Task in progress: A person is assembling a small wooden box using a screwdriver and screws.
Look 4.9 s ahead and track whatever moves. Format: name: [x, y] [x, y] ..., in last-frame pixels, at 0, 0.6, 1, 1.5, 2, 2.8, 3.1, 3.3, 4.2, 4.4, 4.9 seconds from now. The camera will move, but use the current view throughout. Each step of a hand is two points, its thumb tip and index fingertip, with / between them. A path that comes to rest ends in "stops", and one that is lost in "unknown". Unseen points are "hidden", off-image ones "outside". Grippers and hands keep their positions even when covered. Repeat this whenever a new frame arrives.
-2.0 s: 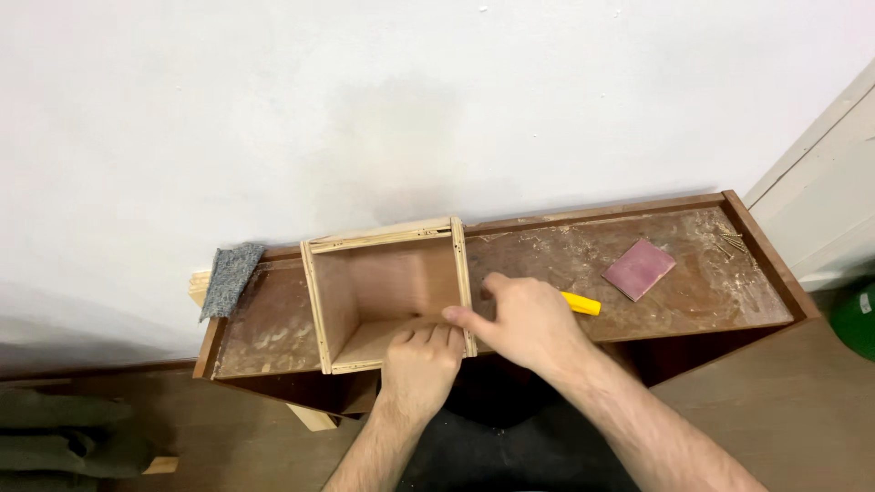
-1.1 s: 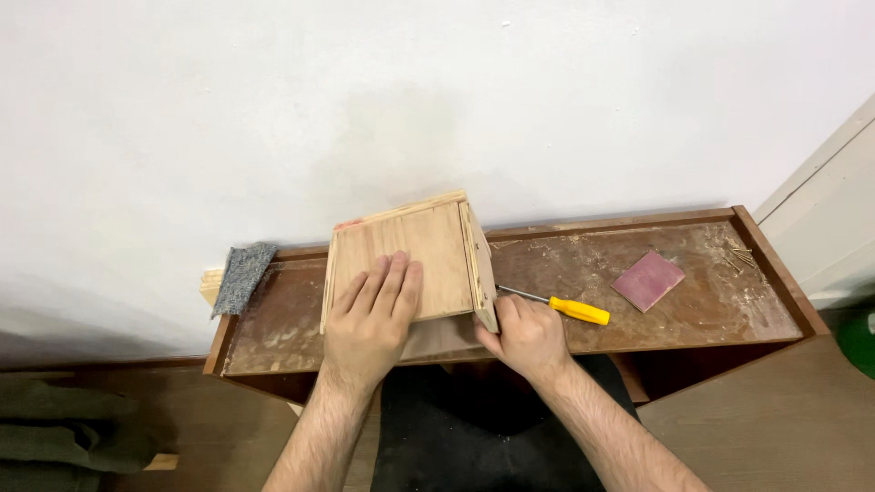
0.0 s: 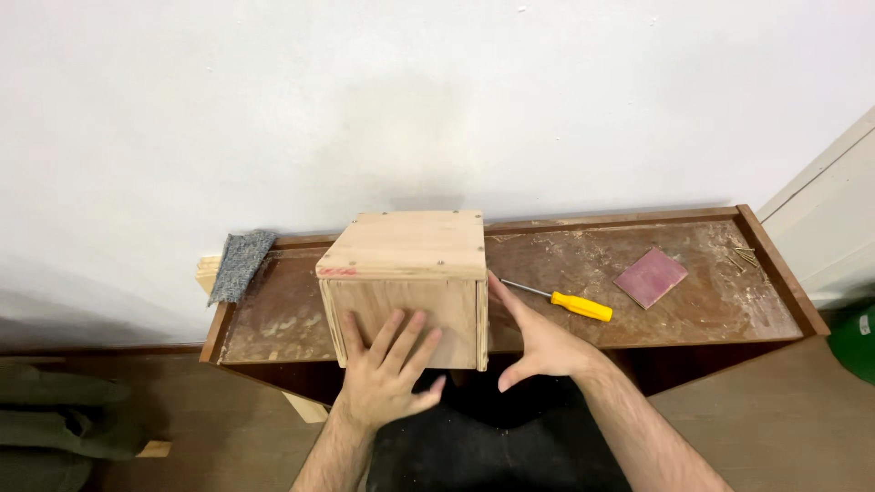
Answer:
small wooden box: [405, 284] [398, 269] [403, 268] [406, 262] [406, 260] [403, 257] [402, 257] stops
left hand: [447, 374]/[439, 329] [453, 356]/[439, 327] [437, 319]/[394, 274] [421, 315]/[379, 273] stops
right hand: [499, 390]/[489, 271] [467, 332]/[473, 274] [612, 294]/[619, 274] [730, 284]/[749, 263] [736, 274]/[737, 280] [477, 316]/[471, 313] [473, 314]/[466, 310] [466, 316]/[460, 312] stops

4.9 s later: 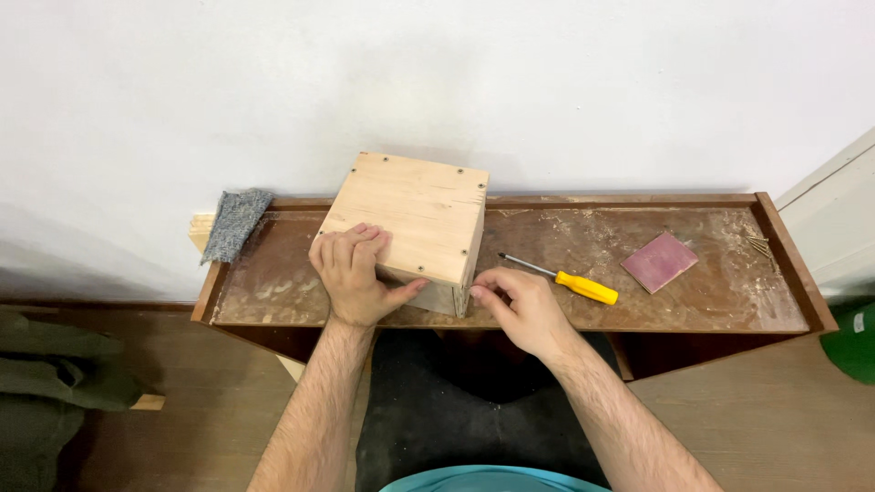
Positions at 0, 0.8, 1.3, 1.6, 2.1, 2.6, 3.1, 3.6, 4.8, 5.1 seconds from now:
yellow-handled screwdriver: [563, 279] [564, 278] [565, 296] [560, 298] [560, 296] [559, 297] [557, 307] stops
right hand: [474, 288]/[474, 286] [582, 297]/[585, 279] [593, 311]/[586, 286] [587, 312]/[581, 286] [588, 311]/[582, 286] [583, 313]/[579, 286] [595, 334]/[602, 307] [617, 320]/[607, 303] [607, 330]/[613, 305] [618, 306]/[602, 325]

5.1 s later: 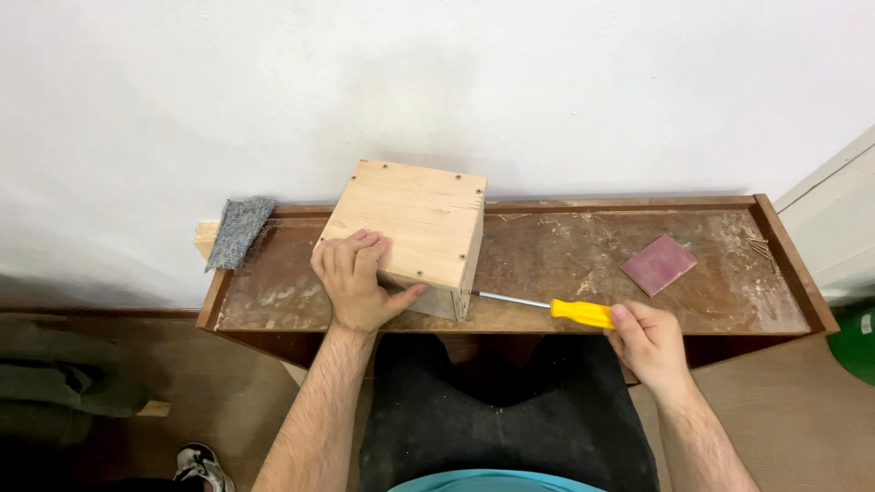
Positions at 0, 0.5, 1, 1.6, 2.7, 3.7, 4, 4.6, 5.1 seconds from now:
right hand: [619, 308]/[603, 327] [612, 311]/[603, 302] [601, 328]/[604, 298] [605, 329]/[609, 297] [599, 333]/[600, 300] [603, 309]/[588, 302] [602, 323]/[604, 298] [593, 321]/[604, 332] [562, 340]/[581, 317]

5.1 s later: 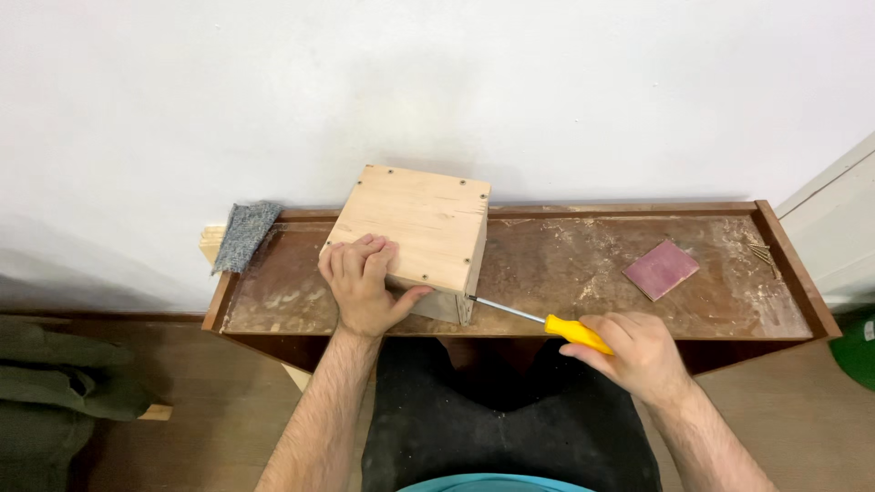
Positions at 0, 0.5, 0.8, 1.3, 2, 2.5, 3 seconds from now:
yellow-handled screwdriver: [551, 324] [551, 321] [550, 325] [551, 324] [552, 319] [552, 317] [583, 331]
right hand: [564, 344]/[582, 321] [574, 332]/[565, 328] [564, 333]/[597, 355] [558, 338]/[566, 318] [554, 332]/[561, 316] [550, 329]/[563, 340] [584, 349]/[590, 337]

